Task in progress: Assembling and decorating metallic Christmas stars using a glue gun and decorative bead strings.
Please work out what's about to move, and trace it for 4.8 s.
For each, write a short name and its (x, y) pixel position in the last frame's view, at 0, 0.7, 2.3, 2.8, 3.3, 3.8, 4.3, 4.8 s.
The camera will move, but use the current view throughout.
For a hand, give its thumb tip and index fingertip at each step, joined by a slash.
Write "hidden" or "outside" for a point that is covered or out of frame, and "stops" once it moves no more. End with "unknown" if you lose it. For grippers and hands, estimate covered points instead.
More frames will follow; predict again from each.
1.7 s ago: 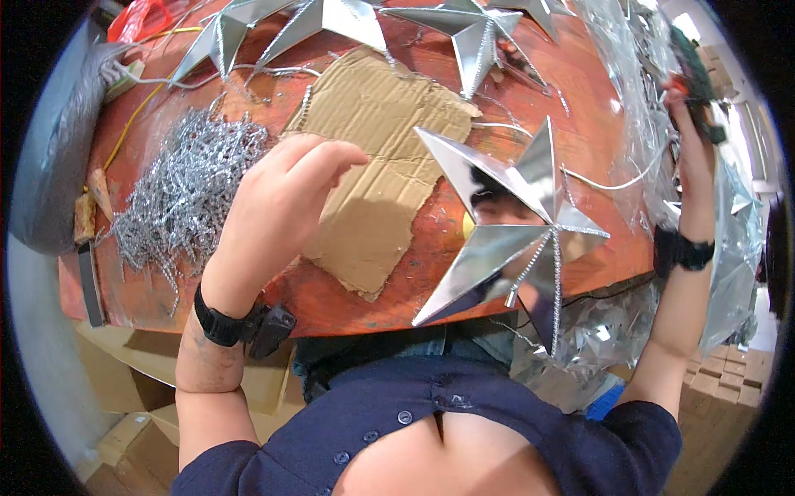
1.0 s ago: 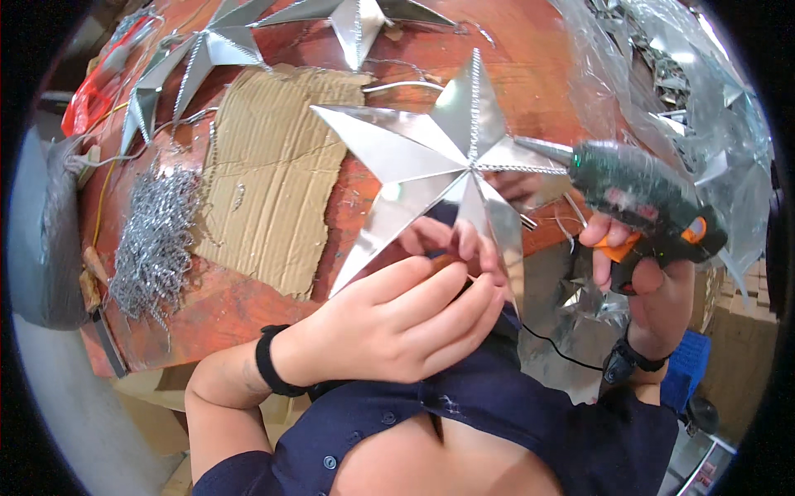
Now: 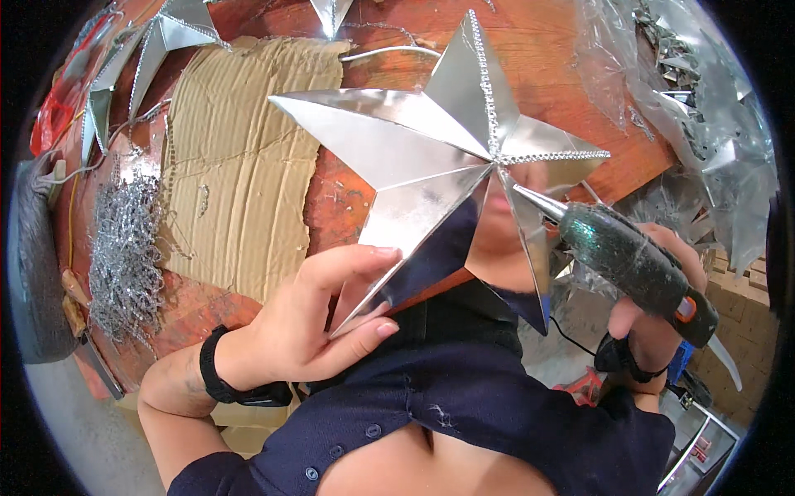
large silver metallic star: (489, 166) (490, 172) (484, 161) (486, 161) (481, 156) (484, 148) (478, 143) (468, 139)
dark green hot glue gun: (627, 260) (623, 249) (609, 313) (606, 313) (613, 338) (630, 380) (613, 383) (608, 385)
left hand: (383, 328)/(377, 245) (379, 332)/(393, 257) (358, 305)/(345, 238) (350, 299)/(338, 233) (355, 301)/(334, 226) (352, 278)/(305, 175) (329, 254)/(295, 172) (316, 249)/(284, 169)
right hand: (589, 331)/(626, 237) (609, 335)/(626, 212) (602, 366)/(620, 287) (595, 388)/(620, 290) (601, 403)/(622, 309) (591, 429)/(632, 340) (580, 436)/(626, 345) (575, 448)/(627, 348)

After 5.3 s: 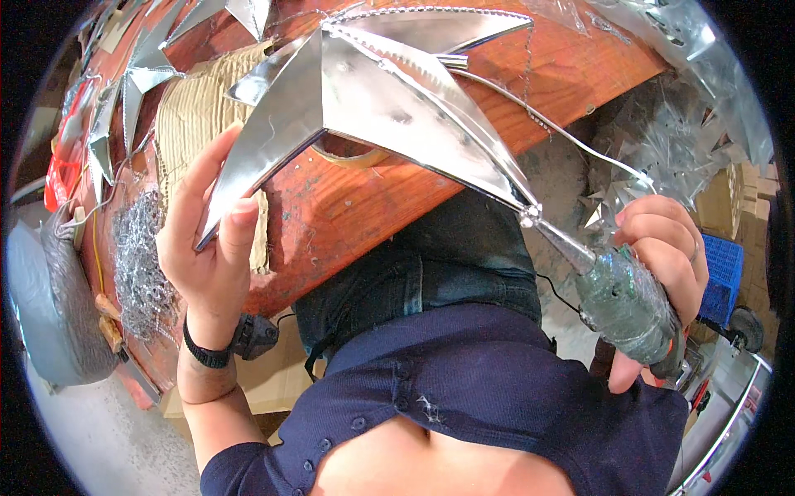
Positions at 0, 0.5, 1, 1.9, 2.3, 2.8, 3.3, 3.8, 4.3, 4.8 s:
large silver metallic star: (342, 62) (337, 63) (337, 64) (305, 31) stops
dark green hot glue gun: (627, 308) (617, 287) (603, 9) outside stops
silver bead string: hidden hidden hidden hidden hidden (161, 156) (91, 193) (77, 198) hidden (436, 133)
left hand: (242, 201)/(217, 140) (247, 197)/(222, 146) (289, 204)/(261, 152) (167, 168)/(161, 152) (151, 143)/(149, 145) (160, 150)/(158, 148) (54, 166)/(60, 159) unknown
right hand: (593, 399)/(629, 250) (595, 369)/(641, 240) (606, 31)/(600, 10) (624, 35)/(617, 17) (664, 87)/(649, 76) (694, 111)/(667, 89) (681, 109)/(658, 93) unknown

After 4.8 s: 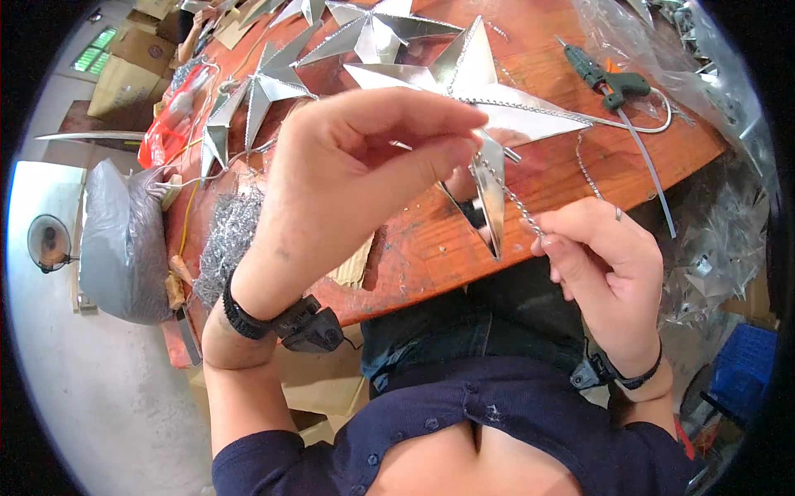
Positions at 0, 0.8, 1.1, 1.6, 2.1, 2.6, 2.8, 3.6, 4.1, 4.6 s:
large silver metallic star: (478, 105) (478, 105) (478, 105) (478, 105) (478, 105) (464, 126) (466, 123) (474, 122) stops
silver bead string: (522, 211) (475, 141) (474, 142) (469, 145) (474, 151) (515, 148) (527, 145) (499, 153) (505, 155) (504, 161)
left hand: (452, 153)/(464, 123) (457, 97)/(469, 61) (444, 100)/(456, 66) (439, 108)/(450, 72) (413, 99)/(421, 62) (400, 203)/(403, 158) (426, 184)/(431, 131) (460, 201)/(452, 122) (458, 208)/(445, 112) (459, 205)/(452, 119)
right hand: (553, 243)/(542, 220) (516, 183)/(486, 149) (515, 184)/(486, 153) (510, 183)/(481, 157) (510, 192)/(481, 163) (555, 173)/(538, 133) (576, 162)/(557, 128) (539, 193)/(519, 169) (546, 189)/(523, 153) (539, 184)/(509, 150)

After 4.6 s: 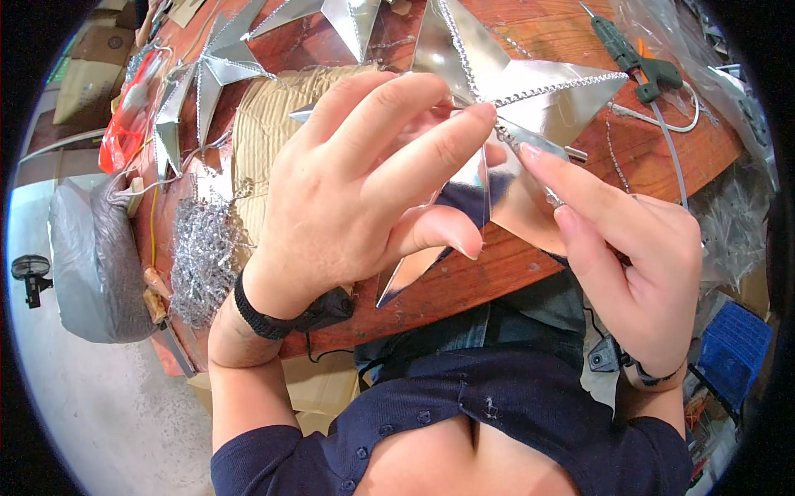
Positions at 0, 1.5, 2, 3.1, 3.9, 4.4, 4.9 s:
large silver metallic star: (501, 117) (501, 125) (501, 130) (511, 176) (519, 198) (513, 192) (539, 224)
silver bead string: (547, 188) (537, 175) (539, 176) (566, 213) (570, 215) (579, 239) (579, 238)
left hand: (483, 259)/(470, 113) (462, 231)/(463, 109) (471, 234)/(465, 108) (470, 180)/(463, 100) (480, 168)/(463, 100) (441, 172)/(386, 93) (481, 210)/(468, 95)
right hand: (584, 220)/(550, 168) (602, 256)/(581, 219) (602, 255)/(582, 218) (610, 307)/(618, 289) (604, 289)/(612, 273) (617, 309)/(628, 295) (615, 305)/(623, 290)

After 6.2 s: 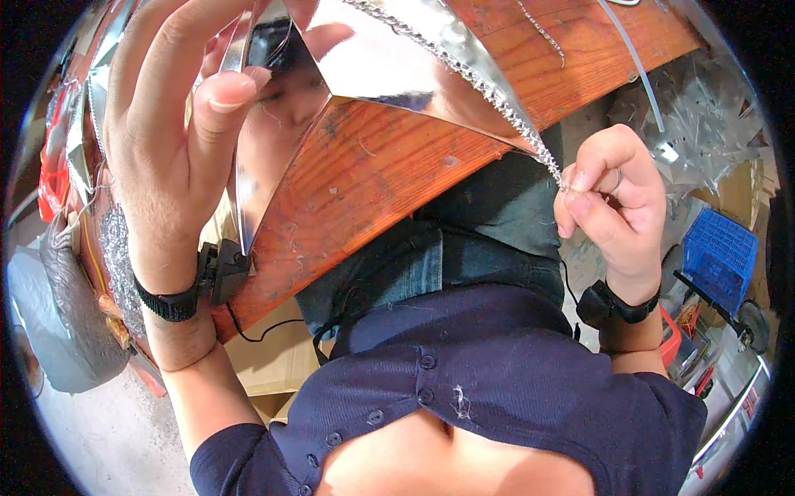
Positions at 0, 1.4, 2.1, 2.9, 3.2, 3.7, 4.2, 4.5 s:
large silver metallic star: (360, 43) (363, 47) (364, 53) (369, 42) (367, 45) (370, 48) outside outside
silver bead string: (475, 81) (475, 77) (485, 79) (481, 80) (481, 82) (488, 86) (399, 25) (360, 8)
short silver bead string offcut: hidden hidden hidden (569, 165) (548, 90) stops
left hand: (267, 71)/outside (265, 71)/outside (311, 82)/outside (256, 67)/outside (257, 74)/outside (260, 68)/outside (150, 69)/outside unknown
right hand: (568, 195)/(575, 174) (540, 157)/(536, 126) (531, 140)/(528, 107) (582, 167)/(576, 118) (590, 147)/(613, 108) (523, 191)/(522, 150) (639, 121)/(630, 77) (643, 31)/outside

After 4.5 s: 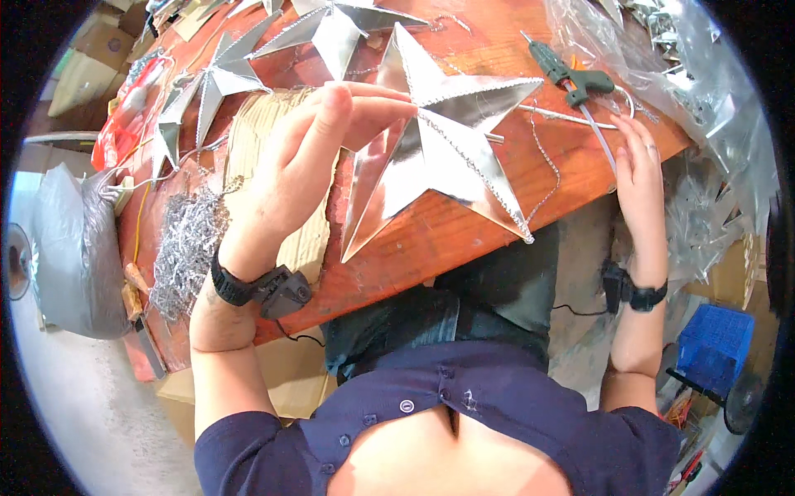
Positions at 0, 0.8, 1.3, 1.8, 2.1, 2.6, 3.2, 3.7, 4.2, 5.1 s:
dark green hot glue gun: (565, 74) (565, 74) (565, 74) (565, 74) (565, 74) (565, 74) (565, 74) (582, 50) (709, 84) (529, 136)
silver bead string: (475, 167) (500, 193) (495, 185) (474, 158) (474, 158) (474, 158) (474, 158) (489, 154) (489, 118) (437, 79)
left hand: (334, 79)/(408, 110) (404, 138)/(418, 113) (406, 120)/(405, 110) (307, 103)/(306, 91) (387, 161)/(392, 135) (425, 202)/(407, 128) (180, 83)/(182, 63) (342, 157)/(324, 144) (360, 195)/(335, 180) (364, 209)/(328, 166)
right hand: (626, 150)/(620, 119) (482, 140)/(449, 118) (486, 144)/(453, 121) (555, 65)/(543, 29) (677, 72)/(658, 66) (688, 128)/(649, 125) (608, 88)/(583, 50) (616, 83)/(594, 48) (730, 117)/(701, 102) (579, 162)/(573, 137)

